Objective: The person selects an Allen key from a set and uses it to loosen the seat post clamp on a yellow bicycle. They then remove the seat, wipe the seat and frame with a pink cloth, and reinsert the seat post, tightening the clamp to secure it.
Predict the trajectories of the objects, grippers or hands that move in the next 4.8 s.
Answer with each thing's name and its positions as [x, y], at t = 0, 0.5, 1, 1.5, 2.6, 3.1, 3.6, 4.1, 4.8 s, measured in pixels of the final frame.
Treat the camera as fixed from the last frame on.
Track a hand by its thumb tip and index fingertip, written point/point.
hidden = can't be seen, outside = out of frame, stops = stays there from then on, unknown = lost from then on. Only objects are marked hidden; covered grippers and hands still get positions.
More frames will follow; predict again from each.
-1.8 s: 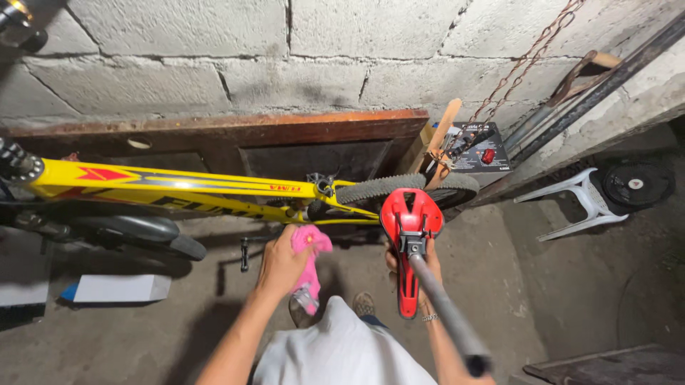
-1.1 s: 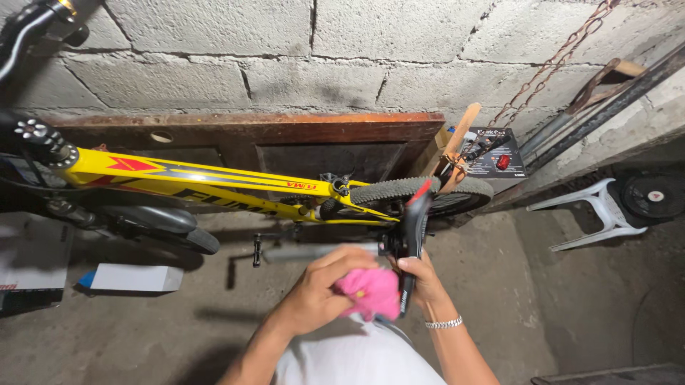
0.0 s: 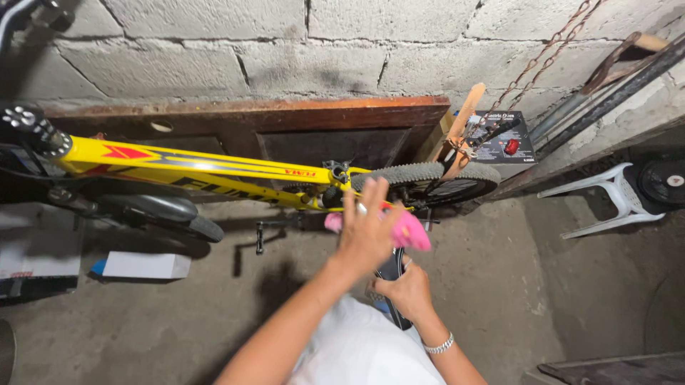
red and black bicycle saddle with seat post: [392, 267] [406, 239] [436, 223] [450, 237] [627, 235] [578, 166] [498, 136] [489, 139] [480, 140]
pink cloth: [400, 228] [367, 220] [423, 272] [393, 245] [387, 217] [411, 213] [398, 233] [392, 236] [352, 233]
left hand: [394, 232]/[396, 205] [365, 211]/[372, 202] [406, 279]/[427, 249] [383, 256]/[399, 218] [369, 225]/[378, 202] [397, 225]/[399, 199] [387, 244]/[387, 222] [386, 239]/[381, 229] [349, 223]/[346, 223]
right hand: [373, 283]/[384, 266] [392, 259]/[396, 252] [451, 236]/[417, 242] [466, 234]/[434, 248] [604, 255]/[597, 258] [554, 179]/[554, 183] [469, 158]/[467, 158] [467, 167]/[469, 163] [472, 173]/[468, 172]

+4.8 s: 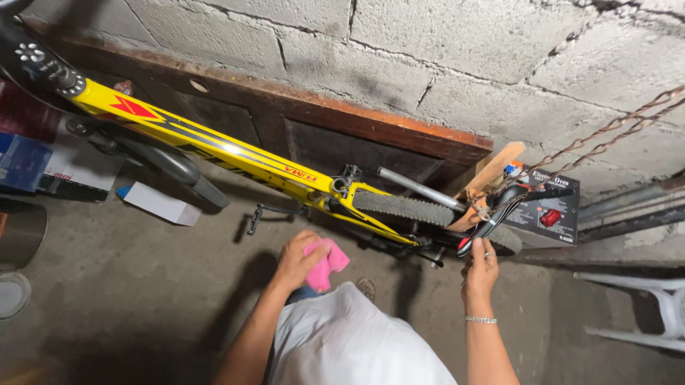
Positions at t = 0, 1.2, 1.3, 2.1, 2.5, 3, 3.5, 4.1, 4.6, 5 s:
red and black bicycle saddle with seat post: [492, 214] [468, 205] stops
pink cloth: [324, 262] [280, 180] [281, 182] [279, 184] [281, 183] [280, 183] [281, 183] [281, 181] [325, 196] [320, 196]
left hand: [324, 251]/[322, 249] [330, 197]/[331, 178] [330, 197]/[331, 178] [330, 199]/[330, 181] [332, 199]/[330, 178] [332, 198]/[329, 181] [331, 199]/[329, 182] [329, 199]/[330, 181] [335, 180]/[341, 178] [335, 183]/[338, 176]
right hand: [478, 241]/[477, 236] [357, 178]/[352, 194] [363, 176]/[350, 184] [339, 175]/[343, 178] [331, 172]/[331, 172] [362, 189]/[359, 191] [341, 177]/[342, 178] [341, 178]/[340, 175] [354, 180]/[348, 179] [353, 181]/[346, 177]

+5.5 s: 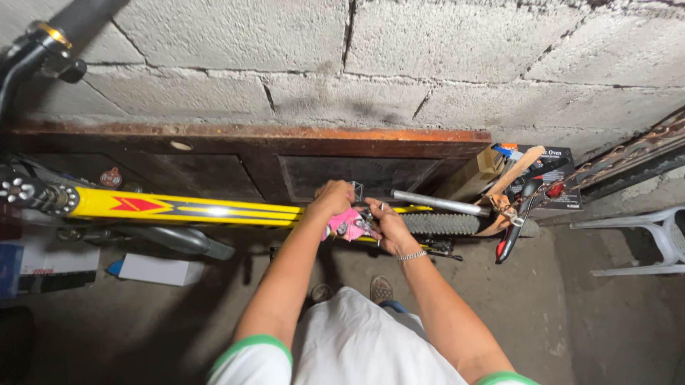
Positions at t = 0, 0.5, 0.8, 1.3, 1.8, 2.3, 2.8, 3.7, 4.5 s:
pink cloth: [345, 224] [346, 228] [352, 243] [347, 245] [348, 245] [351, 236] [349, 259] [352, 238] [366, 287]
left hand: [349, 198]/[352, 199] [358, 209]/[361, 199] [362, 225]/[363, 199] [361, 229]/[358, 210] [359, 229]/[356, 208] [359, 206]/[358, 204] [341, 252]/[347, 243] [357, 264]/[366, 241] [366, 285]/[363, 267]
right hand: [374, 205]/[365, 200] [374, 206]/[369, 214] [373, 205]/[368, 213] [374, 206]/[375, 220] [373, 208]/[375, 218] [374, 215]/[372, 219] [377, 215]/[375, 220] [375, 228]/[369, 220] [389, 259]/[384, 258]

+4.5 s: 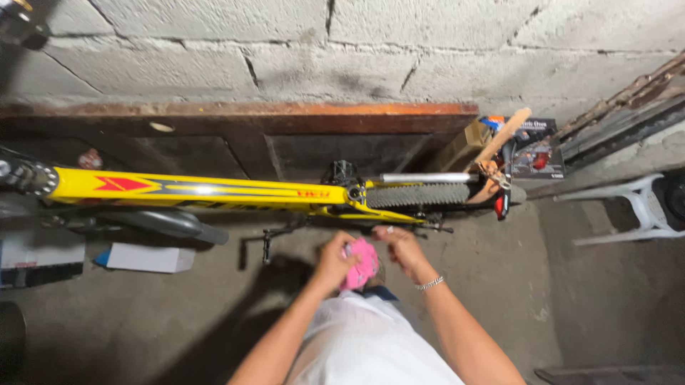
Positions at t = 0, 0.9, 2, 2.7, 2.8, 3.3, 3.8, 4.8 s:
pink cloth: [360, 262] [335, 239] [372, 234] [337, 216] [342, 217] [235, 211] [229, 203] [166, 205]
left hand: [360, 261]/[357, 243] [336, 231]/[332, 223] [369, 222]/[356, 213] [333, 209]/[318, 194] [338, 209]/[322, 196] [248, 212]/[214, 208] [231, 194]/[204, 196] [169, 229]/[151, 204]
right hand: [382, 235]/[377, 234] [379, 257]/[373, 254] [432, 236]/[423, 236] [421, 242]/[413, 234] [417, 244]/[408, 236] [393, 240]/[385, 233] [311, 196]/[311, 190] [269, 186]/[252, 166]

